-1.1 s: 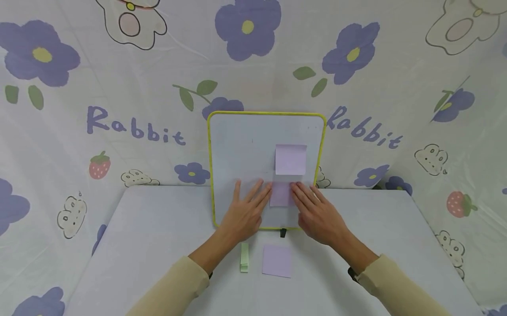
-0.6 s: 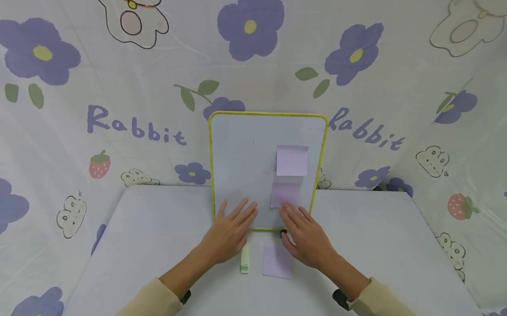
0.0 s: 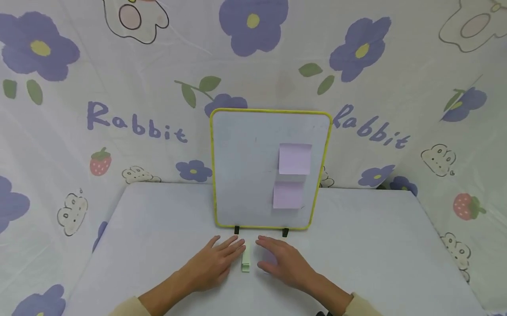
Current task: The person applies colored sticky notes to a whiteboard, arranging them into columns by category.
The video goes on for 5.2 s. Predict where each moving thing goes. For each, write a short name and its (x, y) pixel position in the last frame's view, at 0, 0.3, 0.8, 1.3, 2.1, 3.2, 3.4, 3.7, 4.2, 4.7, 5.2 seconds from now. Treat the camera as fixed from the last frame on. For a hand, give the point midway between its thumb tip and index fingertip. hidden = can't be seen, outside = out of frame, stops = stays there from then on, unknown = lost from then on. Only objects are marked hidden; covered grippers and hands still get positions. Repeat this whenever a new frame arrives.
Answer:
narrow light green sticky note: (246, 255) (246, 255) (246, 255) (246, 255) (246, 253) (247, 244) (248, 242) (247, 238) (244, 205) (248, 166) (251, 150)
left hand: (244, 247) (240, 251) (241, 258) stops
right hand: (262, 244) (258, 249) (252, 250) (251, 248) (252, 248) (253, 236) (253, 233) (253, 228) (253, 207) (254, 176) (257, 162)

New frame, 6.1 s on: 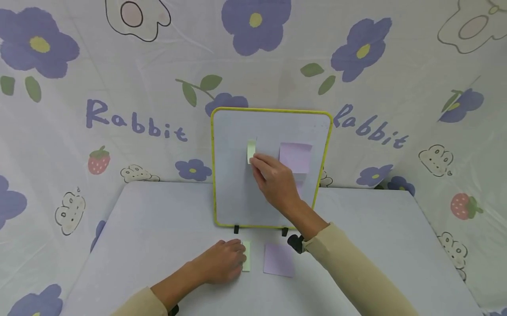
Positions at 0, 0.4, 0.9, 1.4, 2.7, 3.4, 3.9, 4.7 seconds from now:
left hand: (246, 253) (244, 195) (249, 159) (251, 160) (252, 167) (251, 169) (250, 169) (243, 196)
right hand: (257, 164) (257, 164) (256, 164) (259, 159) (251, 161) (253, 163) (253, 164) (252, 208)

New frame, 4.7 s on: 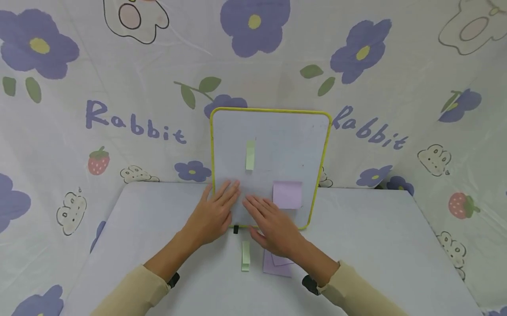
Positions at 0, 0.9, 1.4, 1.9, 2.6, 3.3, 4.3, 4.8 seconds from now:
narrow light green sticky note: (246, 255) (246, 255) (246, 255) (246, 258) (246, 258) (246, 254) (246, 212) (249, 190)
left hand: (242, 197) (241, 251) (242, 257) stops
right hand: (252, 209) (252, 252) (251, 251) (255, 247) (254, 251) (252, 252) (256, 211) (257, 193)

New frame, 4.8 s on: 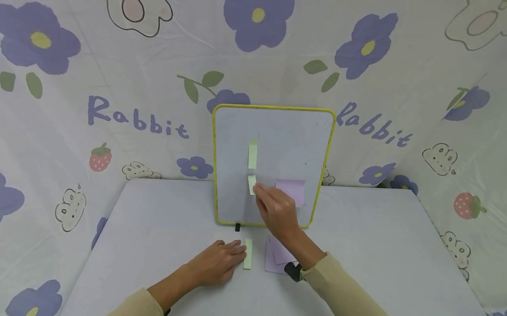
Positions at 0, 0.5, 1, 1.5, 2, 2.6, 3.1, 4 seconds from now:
left hand: (247, 250) (247, 250) (249, 240) (250, 187) (250, 189) (250, 187) (249, 188) (253, 199)
right hand: (260, 187) (258, 187) (258, 190) (257, 190) (258, 186) (260, 185) (258, 187) (270, 203)

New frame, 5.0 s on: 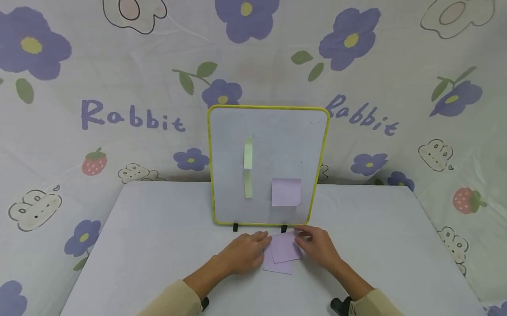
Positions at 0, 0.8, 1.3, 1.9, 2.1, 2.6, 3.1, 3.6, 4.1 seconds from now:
square purple sticky note: (286, 248) (284, 248) (284, 243) (286, 216) (287, 204) (288, 176) (292, 158) (291, 151) (288, 149)
left hand: (270, 237) (271, 238) (272, 220) (274, 197) (275, 189) (276, 172) (281, 162) (280, 153) (279, 154)
right hand: (295, 227) (292, 230) (294, 224) (298, 199) (299, 188) (303, 162) (306, 146) (304, 140) (298, 142)

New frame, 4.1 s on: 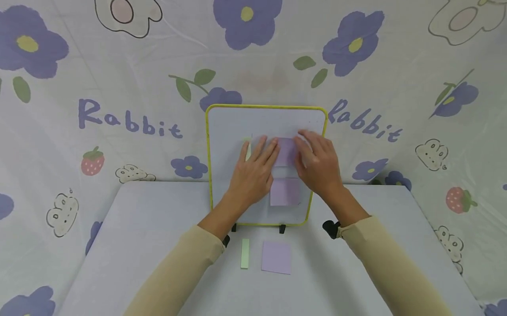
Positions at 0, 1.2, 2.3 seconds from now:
right hand: (297, 145) (298, 154) (300, 157)

